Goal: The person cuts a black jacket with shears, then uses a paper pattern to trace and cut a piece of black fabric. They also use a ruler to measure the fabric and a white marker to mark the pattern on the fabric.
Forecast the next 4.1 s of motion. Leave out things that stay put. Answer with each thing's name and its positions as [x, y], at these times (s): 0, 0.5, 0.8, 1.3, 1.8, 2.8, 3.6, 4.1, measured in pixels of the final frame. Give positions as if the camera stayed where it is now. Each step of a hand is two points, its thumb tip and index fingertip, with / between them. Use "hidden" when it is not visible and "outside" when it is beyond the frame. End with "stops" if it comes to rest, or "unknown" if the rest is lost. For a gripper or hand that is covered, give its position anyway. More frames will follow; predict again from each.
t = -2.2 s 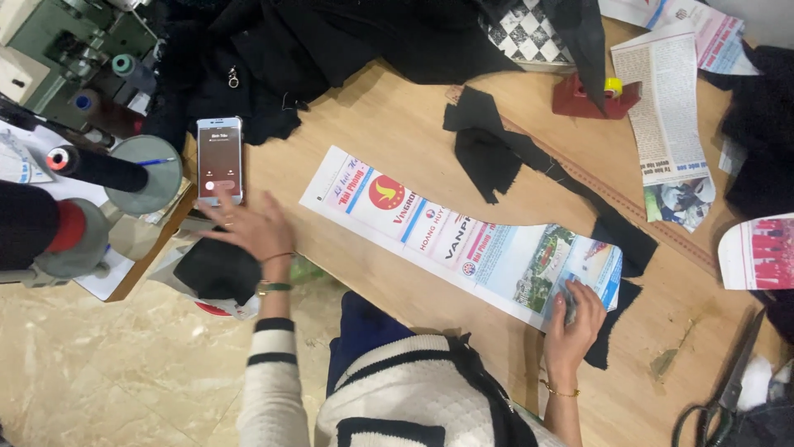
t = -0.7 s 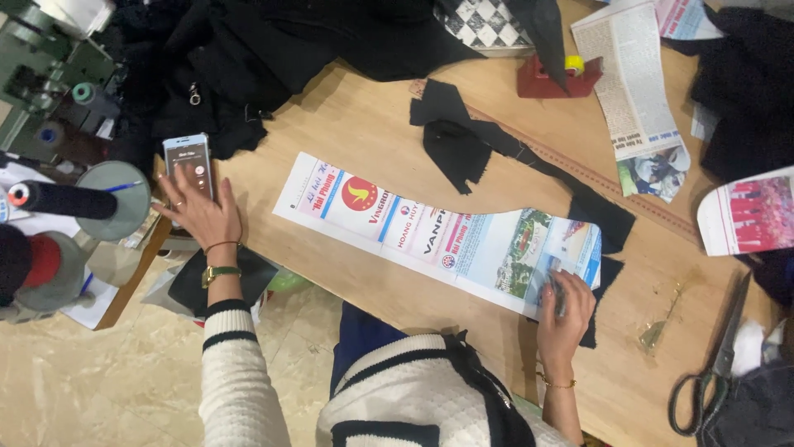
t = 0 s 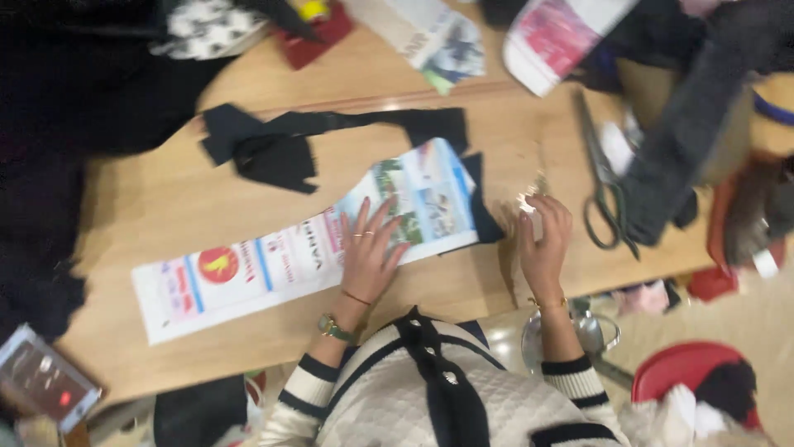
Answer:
white square tailor's chalk: [764, 262] [789, 265] [766, 272] [773, 271] [774, 268] [789, 277] [520, 224] [504, 233]
left hand: [406, 247]/[398, 220] [448, 265]/[452, 244] [446, 264]/[450, 247] [420, 271]/[420, 250] [412, 267]/[414, 255] [380, 251]/[385, 241] [417, 266]/[414, 256] [469, 255]/[471, 232]
right hand: [522, 217]/[526, 201] [745, 253]/[759, 250] [770, 273]/[783, 284] [770, 267]/[787, 276] [754, 261]/[780, 269] [785, 276]/[782, 280] [519, 222]/[522, 218] [512, 227]/[507, 227]

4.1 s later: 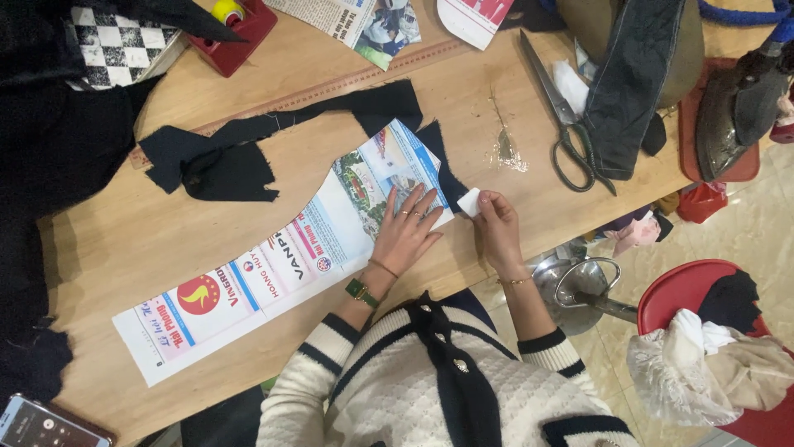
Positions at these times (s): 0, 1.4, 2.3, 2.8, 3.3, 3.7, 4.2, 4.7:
white square tailor's chalk: [470, 202] [472, 158] [475, 129] stops
small black fabric piece: [444, 174] [444, 174] [442, 163] [442, 174] [436, 140] [445, 176] stops
left hand: [443, 231]/[440, 208] [426, 203]/[429, 171] [430, 204]/[426, 164] [430, 206]/[426, 165] [430, 206]/[426, 169] [341, 232]/[322, 211] [189, 372]/[139, 410] [121, 407]/outside
right hand: [480, 194]/[475, 195] [476, 150]/[476, 153] [440, 137]/[443, 139] [430, 142]/[434, 139] [433, 161]/[433, 158] [495, 175]/[499, 165] [501, 174]/[506, 162] [495, 169]/[499, 161]

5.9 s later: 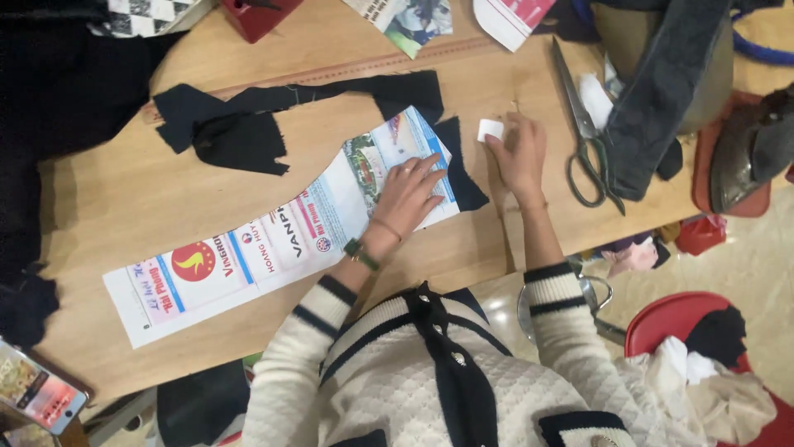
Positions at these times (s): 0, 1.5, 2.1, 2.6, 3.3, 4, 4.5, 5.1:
white square tailor's chalk: [490, 130] [458, 163] [467, 150] [453, 170] [460, 201] [455, 183] [474, 207] [456, 166]
right hand: [487, 137]/[508, 116] [454, 159]/[459, 146] [466, 149]/[479, 133] [457, 165]/[459, 155] [460, 189]/[454, 181] [456, 183]/[453, 174] [473, 206]/[472, 191] [456, 165]/[458, 154]

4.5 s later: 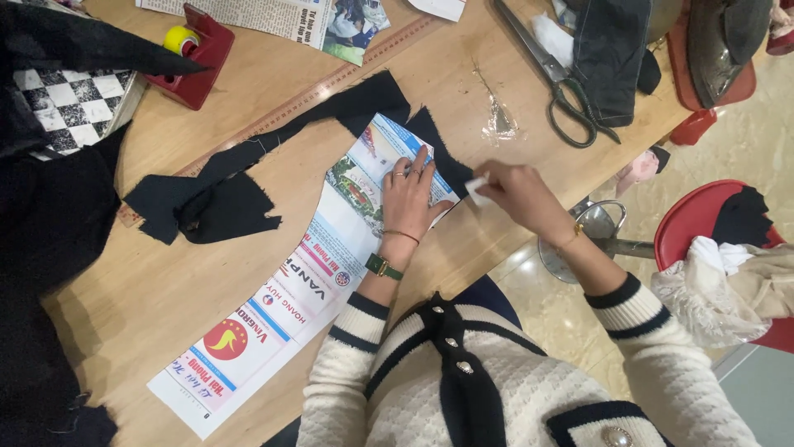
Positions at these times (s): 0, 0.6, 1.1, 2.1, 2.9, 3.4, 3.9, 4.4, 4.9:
long newspaper pattern with red logo: [318, 263] [317, 266] [317, 265] [320, 265] [321, 263] [321, 266] [254, 269] [286, 230] [278, 220]
white square tailor's chalk: [478, 190] [444, 154] [440, 114] [407, 124] [497, 162] [501, 162] stops
left hand: [450, 202]/[432, 164] [451, 204]/[433, 164] [451, 203]/[430, 155] [453, 205]/[428, 150] [460, 223]/[439, 175] [434, 211]/[434, 204] [234, 261]/[217, 270] [386, 155]/[359, 149] [397, 159]/[394, 147]
right hand: [479, 192]/[471, 177] [447, 156]/[445, 144] [446, 117]/[445, 97] [411, 124]/[403, 116] [502, 156]/[496, 139] [504, 160]/[504, 143] [568, 113]/[576, 95] [575, 118]/[584, 90] [440, 117]/[436, 106]

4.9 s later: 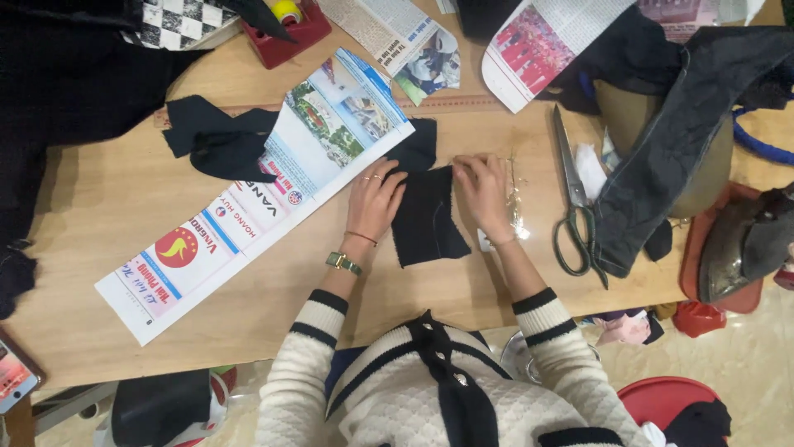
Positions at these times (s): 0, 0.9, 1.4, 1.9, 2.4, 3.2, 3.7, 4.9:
large tailor's shears: [577, 199] [577, 199] [577, 199] [576, 196] [516, 318] [467, 321] [465, 332] [464, 331]
small black fabric piece: [427, 217] [429, 188] stops
left hand: [403, 185]/[405, 174] [418, 211]/[416, 192] [414, 206]/[414, 192] [391, 207]/[394, 197] [405, 266]/[410, 238] [417, 296]/[421, 249] [417, 294]/[420, 246] [333, 159]/[344, 144]
right hand: [455, 170]/[457, 159] [446, 189]/[446, 186] [584, 218]/[596, 203] [567, 241]/[595, 220] [514, 360]/[493, 341] [473, 340]/[463, 311] [471, 345]/[459, 317] [480, 349]/[453, 324]

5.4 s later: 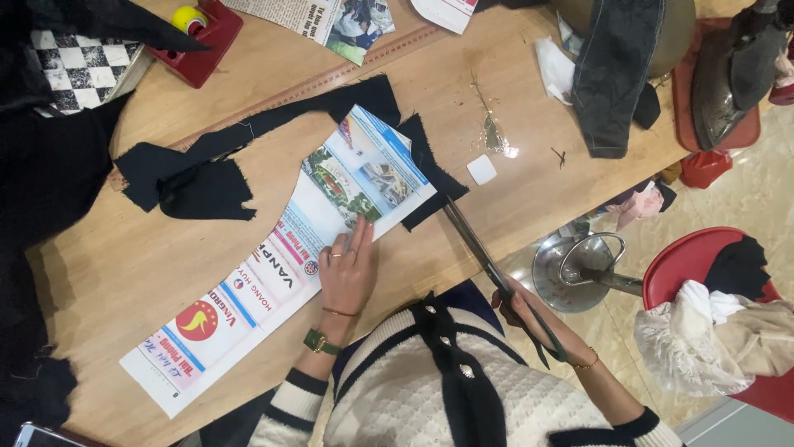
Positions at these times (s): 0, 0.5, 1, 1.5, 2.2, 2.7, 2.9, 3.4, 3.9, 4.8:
long newspaper pattern with red logo: [298, 246] [295, 251] [295, 252] [230, 229] [184, 245] [225, 244] stops
large tailor's shears: [496, 276] [494, 275] [496, 275] [496, 277] [492, 275] [485, 264] [478, 263] [475, 268] [460, 261] [447, 258]
left hand: [366, 244]/[372, 224] [371, 254]/[379, 235] [375, 254]/[382, 236] [294, 226]/[297, 201] [216, 286]/[237, 273] [344, 210]/[340, 184] [394, 194]/[386, 163] stops
right hand: [517, 289]/[483, 275] [516, 289]/[483, 274] [517, 287]/[485, 272] [511, 284]/[478, 276] [507, 283]/[475, 275] [493, 277]/[478, 256] [483, 276]/[471, 254] [485, 271]/[463, 258] [469, 261]/[443, 274] [455, 257]/[440, 281]

